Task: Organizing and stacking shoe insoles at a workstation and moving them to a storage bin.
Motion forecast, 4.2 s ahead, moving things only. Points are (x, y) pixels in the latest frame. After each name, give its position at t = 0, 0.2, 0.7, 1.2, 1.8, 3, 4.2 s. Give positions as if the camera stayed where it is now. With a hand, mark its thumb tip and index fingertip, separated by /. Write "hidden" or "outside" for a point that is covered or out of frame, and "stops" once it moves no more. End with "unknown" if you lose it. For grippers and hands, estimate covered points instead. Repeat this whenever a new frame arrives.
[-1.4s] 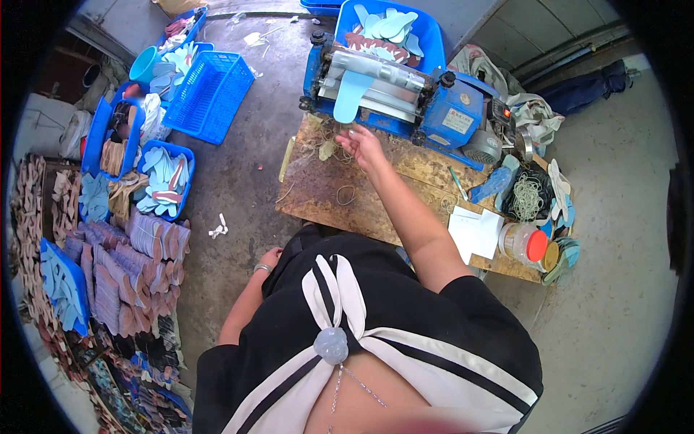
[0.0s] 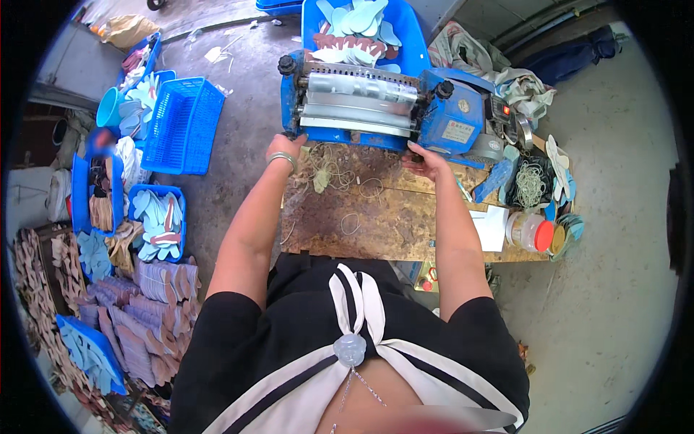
left hand: (305, 138)/(285, 142) (302, 137)/(290, 145) (301, 135)/(286, 140) (297, 133)/(297, 140) (259, 200)/(259, 206) (298, 283)/(298, 280) (312, 293)/(310, 291)
right hand: (410, 145)/(409, 153) (406, 147)/(407, 157) (406, 153)/(422, 157) (417, 191)/(431, 185) (394, 219)/(398, 212) (396, 239)/(395, 236) (502, 109)/(501, 98)

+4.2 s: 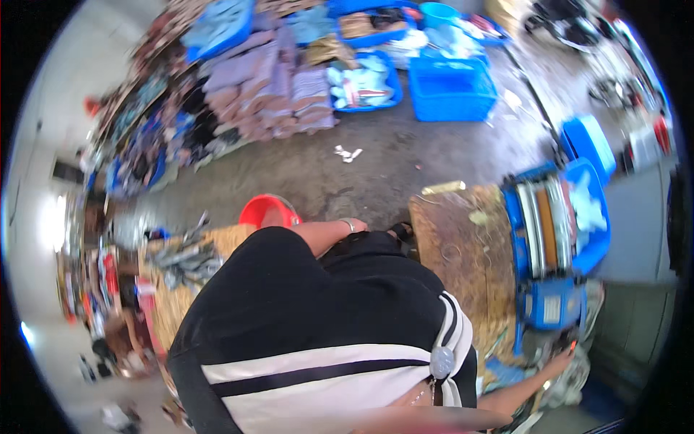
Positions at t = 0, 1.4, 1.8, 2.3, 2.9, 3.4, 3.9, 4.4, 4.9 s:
light blue insole: hidden hidden hidden hidden hidden (557, 206) (544, 213) (572, 241) (574, 254)
stack of blue and brown insoles: (567, 217) (567, 217) (567, 217) (567, 217) (567, 217) (567, 217) (555, 230) (564, 247) (560, 260)
stack of brown and white insoles: hidden hidden hidden hidden hidden (576, 199) (576, 199) (576, 199) (556, 214)
left hand: (365, 236)/(364, 234) (339, 212)/(337, 212) (335, 173)/(335, 174) (326, 149)/(327, 149) (410, 91)/(412, 93) (466, 80)/(465, 81) (531, 89)/(531, 92) (556, 109)/(556, 113) (569, 127)/(567, 129)
right hand: (565, 350)/(572, 346) (546, 352)/(556, 350) (389, 200)/(393, 190) (411, 150)/(413, 146) (464, 170)/(467, 171) (529, 159)/(528, 166) (544, 215)/(536, 218) (576, 235)/(565, 242) (542, 191)/(538, 198)

